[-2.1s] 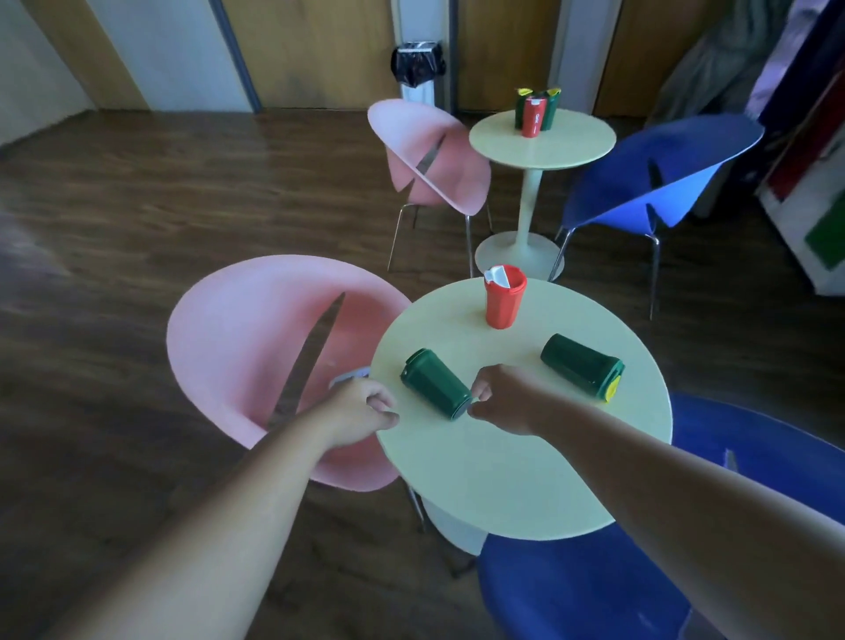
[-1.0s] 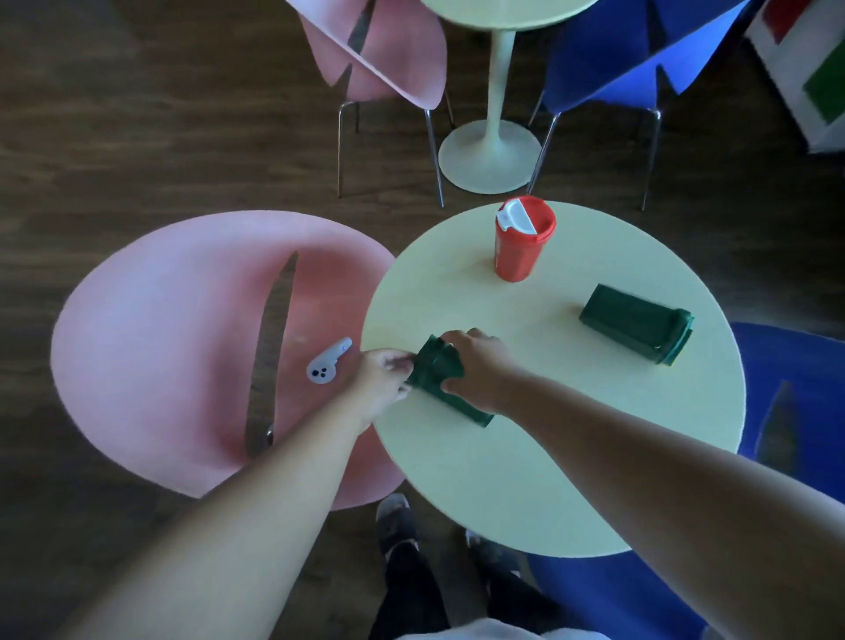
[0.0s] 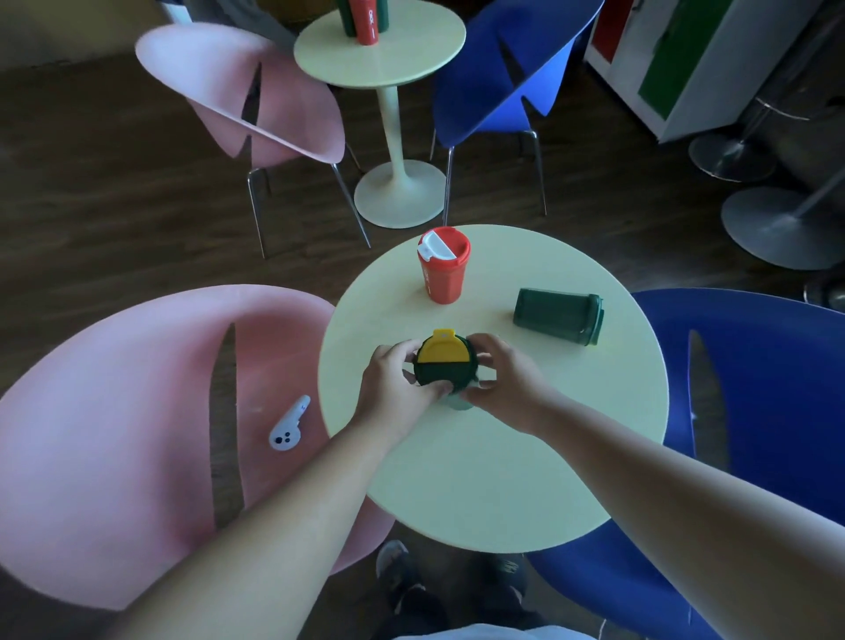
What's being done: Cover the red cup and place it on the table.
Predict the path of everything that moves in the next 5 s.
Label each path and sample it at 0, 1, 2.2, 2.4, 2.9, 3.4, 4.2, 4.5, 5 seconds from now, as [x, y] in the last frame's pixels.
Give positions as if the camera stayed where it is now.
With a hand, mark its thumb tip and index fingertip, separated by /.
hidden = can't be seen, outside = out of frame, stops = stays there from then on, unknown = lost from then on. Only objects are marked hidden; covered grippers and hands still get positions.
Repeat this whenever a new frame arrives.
green cup with yellow lid flap: [446, 367] [471, 380] [451, 382] [458, 377] stops
red cup with white lid flap: [444, 265] [444, 265] [444, 265] [444, 265] [444, 265] [444, 265] [449, 264] [451, 283] [451, 309]
left hand: [447, 383]/[426, 344] [446, 360]/[442, 336] [447, 418]/[445, 357] [452, 414]/[448, 353] [460, 402]/[443, 341] [424, 285]/[407, 262] [430, 254]/[428, 243] [425, 264]/[423, 259] [427, 285]/[425, 280]
right hand: [464, 391]/[463, 346] [475, 390]/[494, 354] [454, 419]/[469, 364] [461, 412]/[477, 360] [465, 407]/[482, 349] [479, 282]/[496, 255] [454, 271]/[461, 235] [449, 289]/[470, 255] [471, 317]/[473, 286]

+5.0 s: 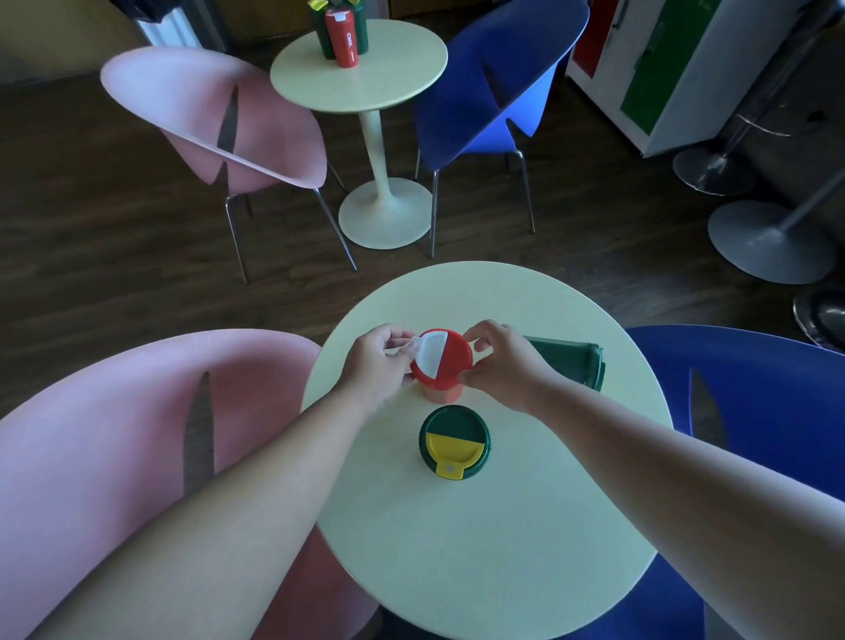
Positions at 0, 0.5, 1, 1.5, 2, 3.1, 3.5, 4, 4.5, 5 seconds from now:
red cup with white lid flap: [441, 364] [442, 366] [440, 370] [439, 370] [431, 390] stops
green cup with yellow lid flap: [568, 362] [568, 362] [568, 362] [568, 362] [568, 362] [558, 360] [567, 358] [556, 366] [535, 373] [517, 383]
left hand: [414, 342]/[412, 337] [421, 366]/[417, 345] [410, 368]/[415, 347] [411, 367]/[411, 344] [493, 311]/[492, 286] [596, 349]/[604, 332] [592, 352]/[589, 308] [553, 372]/[552, 328] [533, 367]/[554, 338] [511, 370]/[530, 349]
right hand: [463, 379]/[463, 342] [469, 383]/[452, 332] [461, 389]/[447, 344] [458, 387]/[455, 337] [567, 359]/[572, 318] [596, 374]/[593, 372] [606, 367]/[611, 349] [579, 386]/[591, 340] [546, 398]/[560, 345] [539, 403]/[539, 355]

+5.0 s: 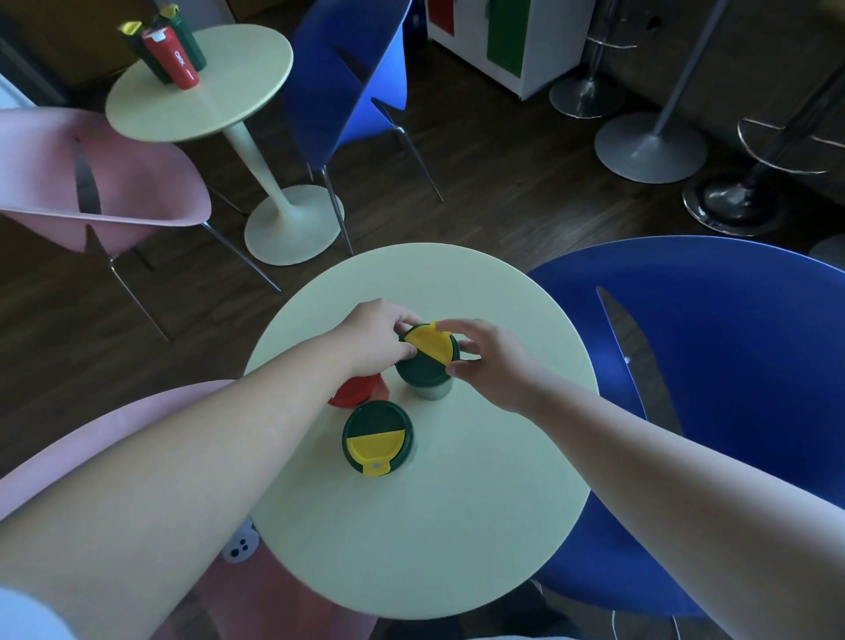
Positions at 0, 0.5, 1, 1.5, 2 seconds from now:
green cup with yellow lid flap: [428, 359] [419, 366] [414, 377] stops
left hand: [413, 350]/[427, 324] [400, 386]/[427, 323] [395, 398]/[419, 333] [396, 399]/[419, 335] [391, 391]/[405, 336]
right hand: [449, 372]/[437, 327] [425, 398]/[425, 331] [420, 411]/[422, 346] [420, 411]/[420, 344] [423, 407]/[424, 337]

